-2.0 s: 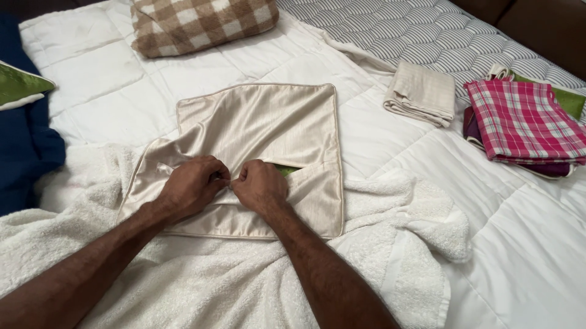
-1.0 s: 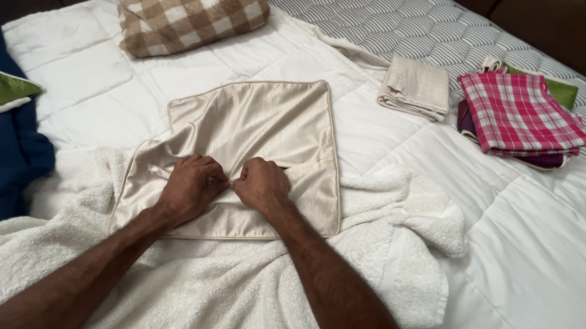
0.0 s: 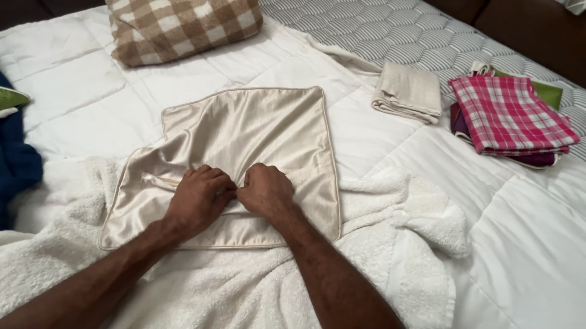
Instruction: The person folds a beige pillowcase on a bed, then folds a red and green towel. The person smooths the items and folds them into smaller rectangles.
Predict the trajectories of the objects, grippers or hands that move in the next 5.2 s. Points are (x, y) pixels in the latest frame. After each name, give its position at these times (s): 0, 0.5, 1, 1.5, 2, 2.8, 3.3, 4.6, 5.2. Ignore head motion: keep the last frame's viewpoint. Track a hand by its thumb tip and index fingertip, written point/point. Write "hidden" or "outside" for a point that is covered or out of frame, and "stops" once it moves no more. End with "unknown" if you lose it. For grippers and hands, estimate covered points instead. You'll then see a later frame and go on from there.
left hand: (235, 198)/(233, 193) (236, 199)/(234, 194) (242, 198)/(241, 190) (243, 196)/(242, 190) (243, 193)/(241, 188) (247, 194)/(245, 190) (248, 192)/(246, 187) (253, 197)/(252, 192) (254, 190)/(254, 179)
right hand: (245, 197)/(250, 193) (242, 200)/(256, 200) (247, 194)/(253, 192) (247, 192)/(258, 191) (256, 190)/(262, 187) (248, 191)/(266, 189) (261, 187)/(270, 188) (261, 191)/(271, 192) (263, 182)/(268, 184)

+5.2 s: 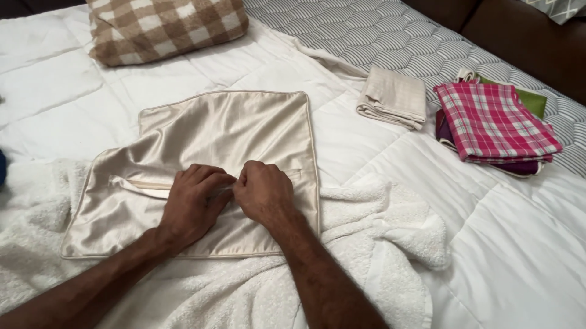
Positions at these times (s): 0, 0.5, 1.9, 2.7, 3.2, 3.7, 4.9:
left hand: (230, 194)/(230, 182) (234, 194)/(232, 188) (235, 193)/(231, 186) (238, 192)/(237, 184) (238, 195)/(236, 191) (239, 196)/(236, 191) (245, 193)/(244, 186)
right hand: (240, 186)/(246, 187) (243, 190)/(251, 192) (245, 186)/(251, 187) (245, 185)/(250, 184) (248, 194)/(255, 189) (253, 191)/(261, 187) (258, 186)/(265, 186)

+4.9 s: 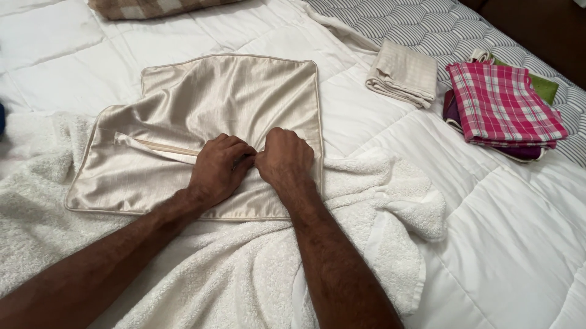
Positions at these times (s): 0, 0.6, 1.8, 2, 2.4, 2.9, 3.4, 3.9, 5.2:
left hand: (253, 162)/(252, 155) (259, 164)/(258, 156) (255, 161)/(256, 156) (254, 161)/(255, 156) (256, 164)/(257, 156) (264, 158)/(265, 150) (273, 161)/(274, 154) stops
right hand: (266, 156)/(273, 156) (265, 156)/(270, 156) (274, 156)/(274, 154) (273, 154)/(275, 156) (262, 161)/(273, 157) (274, 146)/(276, 141) (287, 150)/(291, 151) (279, 160)/(291, 148) (295, 147)/(297, 150)

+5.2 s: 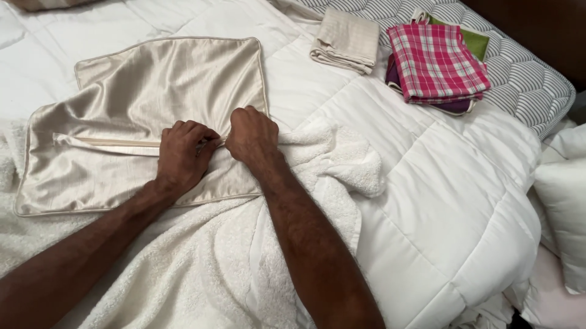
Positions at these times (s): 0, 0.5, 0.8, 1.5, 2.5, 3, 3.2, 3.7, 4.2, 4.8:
beige satin pillowcase: (153, 123) (154, 124) (155, 128) (158, 127) (165, 129) stops
left hand: (217, 145)/(214, 140) (219, 145)/(215, 140) (219, 147)/(216, 142) (220, 147)/(217, 143) (229, 146)/(230, 140) (230, 147)/(228, 140) (231, 146)/(229, 140) (227, 147)/(223, 142) stops
right hand: (236, 130)/(239, 133) (241, 131)/(244, 132) (234, 139)/(237, 137) (229, 143)/(241, 136) (241, 137)/(245, 133) (239, 140)/(248, 132) (239, 140)/(249, 132) (243, 135)/(249, 134) (238, 141)/(240, 142) (233, 143)/(244, 139)

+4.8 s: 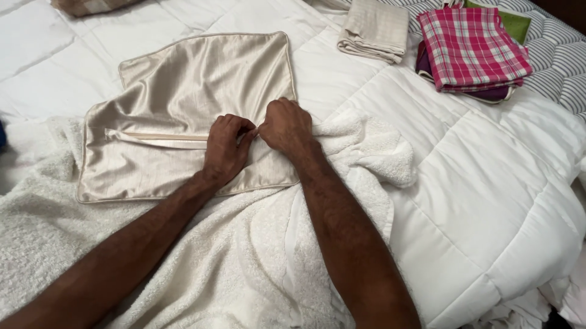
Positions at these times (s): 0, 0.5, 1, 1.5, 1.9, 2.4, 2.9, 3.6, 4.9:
left hand: (254, 133)/(250, 129) (254, 131)/(250, 126) (257, 133)/(258, 121) (259, 136)/(260, 129) (260, 137)/(260, 130) (262, 136)/(260, 125) (260, 134)/(262, 126) (260, 134)/(262, 125) (263, 137)/(268, 123)
right hand: (263, 128)/(273, 125) (277, 120)/(279, 120) (289, 128)/(289, 124) (290, 120)/(285, 119) (273, 128)/(281, 120) (270, 118)/(277, 115) (273, 119)/(283, 113) (270, 120)/(276, 116) (268, 122)/(282, 116)

